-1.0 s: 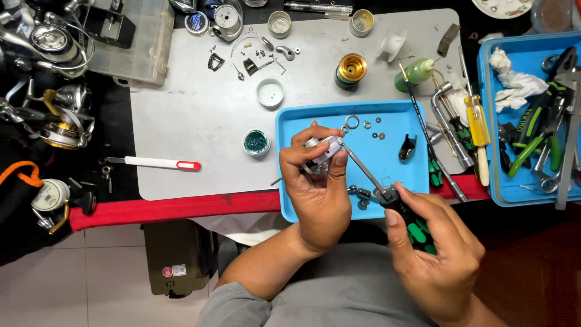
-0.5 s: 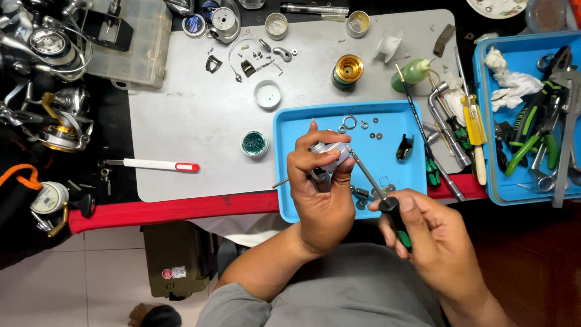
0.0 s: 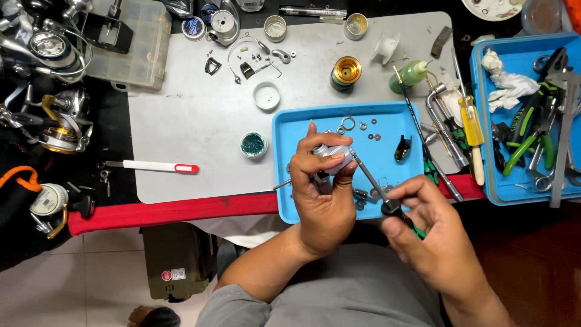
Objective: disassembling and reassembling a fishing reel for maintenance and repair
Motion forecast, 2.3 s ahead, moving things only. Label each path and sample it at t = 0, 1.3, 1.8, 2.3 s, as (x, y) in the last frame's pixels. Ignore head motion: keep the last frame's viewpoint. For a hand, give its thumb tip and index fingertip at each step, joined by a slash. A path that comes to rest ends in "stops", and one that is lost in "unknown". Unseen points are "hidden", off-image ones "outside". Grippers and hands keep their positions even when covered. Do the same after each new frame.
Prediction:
right hand: (393, 209)/(378, 199) (400, 200)/(369, 207) (382, 216)/(403, 202) (398, 204)/(376, 208)

